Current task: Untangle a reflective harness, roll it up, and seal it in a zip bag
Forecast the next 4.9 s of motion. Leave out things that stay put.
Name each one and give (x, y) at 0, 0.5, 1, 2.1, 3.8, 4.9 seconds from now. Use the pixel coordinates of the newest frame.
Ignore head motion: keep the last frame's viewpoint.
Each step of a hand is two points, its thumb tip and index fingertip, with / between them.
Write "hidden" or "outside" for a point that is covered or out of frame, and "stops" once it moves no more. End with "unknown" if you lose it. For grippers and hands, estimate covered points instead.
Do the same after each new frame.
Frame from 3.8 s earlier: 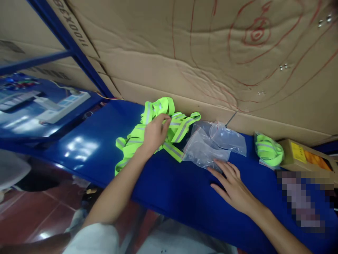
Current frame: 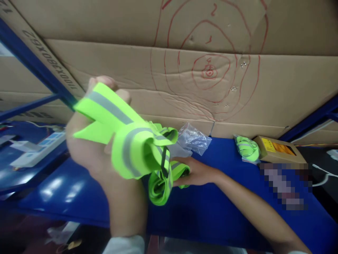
neon green reflective harness with black buckle: (148, 152) (190, 159) (221, 158) (207, 145) hidden (231, 154)
left hand: (86, 83)/(104, 91) (177, 125)/(174, 122) (213, 155)/(218, 132) (211, 108)/(209, 113) unknown
right hand: (172, 188)/(163, 167) (210, 144)/(209, 148) (221, 136)/(219, 142) (236, 158)/(217, 134) unknown

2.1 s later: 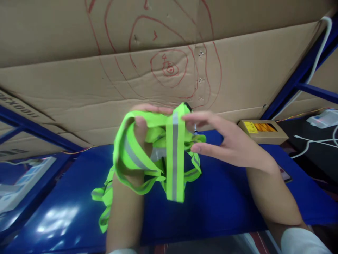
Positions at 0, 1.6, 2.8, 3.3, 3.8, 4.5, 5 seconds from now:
neon green reflective harness with black buckle: (161, 152) hidden (194, 152) (177, 154) (165, 146) (176, 160) (183, 159)

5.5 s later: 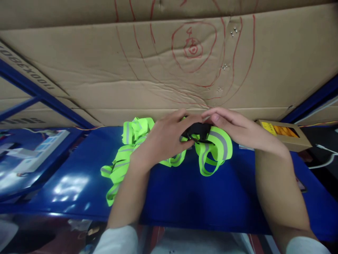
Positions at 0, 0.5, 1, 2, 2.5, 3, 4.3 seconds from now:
neon green reflective harness with black buckle: (206, 147) (203, 141) (210, 149) (200, 158) (205, 152) (222, 151) (187, 130)
left hand: (191, 139)/(202, 122) (197, 140)/(198, 121) (205, 144)/(204, 122) (184, 143)/(185, 138) (185, 152)/(188, 128) (186, 155)/(182, 132) (46, 115)/(81, 101)
right hand: (211, 118)/(200, 122) (200, 143)/(192, 116) (212, 134)/(201, 115) (194, 146)/(190, 130) (199, 134)/(203, 133) (235, 118)/(233, 105) (325, 73)/(322, 75)

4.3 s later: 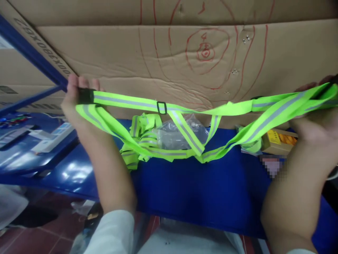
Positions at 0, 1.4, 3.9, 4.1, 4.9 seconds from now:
neon green reflective harness with black buckle: (193, 127) (185, 134) (148, 121) (158, 120) (197, 150)
left hand: (75, 101)/(102, 92) (96, 78)/(113, 81) (7, 79)/(34, 85) (37, 106)/(63, 107) (147, 185)/(146, 179)
right hand: (333, 85)/(329, 87) (258, 98)/(263, 91) (241, 127)/(217, 115) (240, 128)/(220, 105) unknown

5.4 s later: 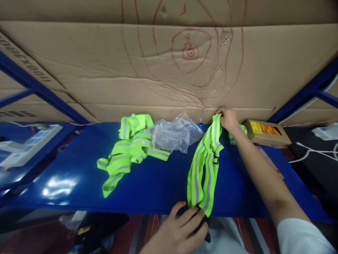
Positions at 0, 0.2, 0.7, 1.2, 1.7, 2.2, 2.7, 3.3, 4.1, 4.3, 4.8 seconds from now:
neon green reflective harness with black buckle: (205, 166) (206, 171) (212, 174) (214, 171) (209, 161) (203, 147) (209, 151) (209, 154) (207, 151) (206, 151) (203, 157)
left hand: (199, 231)/(206, 226) (209, 239)/(215, 235) (220, 240)/(222, 239) (223, 232)/(231, 230) (218, 207)/(219, 206) (205, 191)/(208, 184) (206, 198)/(213, 175) (204, 200)/(217, 173) (203, 156)/(211, 159) (202, 156)/(213, 158) (191, 184)/(216, 173)
right hand: (220, 117)/(216, 115) (215, 121)/(211, 120) (218, 126)/(211, 123) (208, 152)/(207, 150) (204, 137)/(202, 134) (217, 165)/(208, 152) (223, 198)/(212, 187) (224, 203)/(216, 194) (222, 197)/(209, 187) (222, 201)/(209, 189) (227, 207)/(216, 196)

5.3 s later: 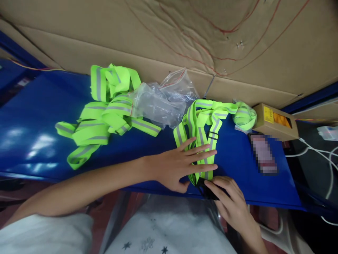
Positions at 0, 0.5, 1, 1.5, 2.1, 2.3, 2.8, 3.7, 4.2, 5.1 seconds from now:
neon green reflective harness with black buckle: (201, 140) (203, 136) (203, 134) (200, 135) (200, 133) (200, 134) (198, 133) (199, 148) (201, 144) (201, 144)
left hand: (188, 186)/(217, 172) (201, 177)/(202, 165) (201, 177)/(200, 172) (200, 171)/(199, 167) (200, 174)/(198, 168) (200, 172)/(198, 167) (199, 167)/(197, 164) (179, 156)/(203, 156) (187, 142)/(186, 137) (213, 138)/(216, 126)
right hand: (217, 194)/(206, 183) (214, 184)/(211, 176) (221, 178)/(218, 168) (217, 169)/(224, 164) (218, 164)/(221, 162) (215, 165)/(215, 164) (213, 167)/(210, 167) (209, 190)/(202, 191) (204, 179)/(205, 158) (197, 179)/(196, 157)

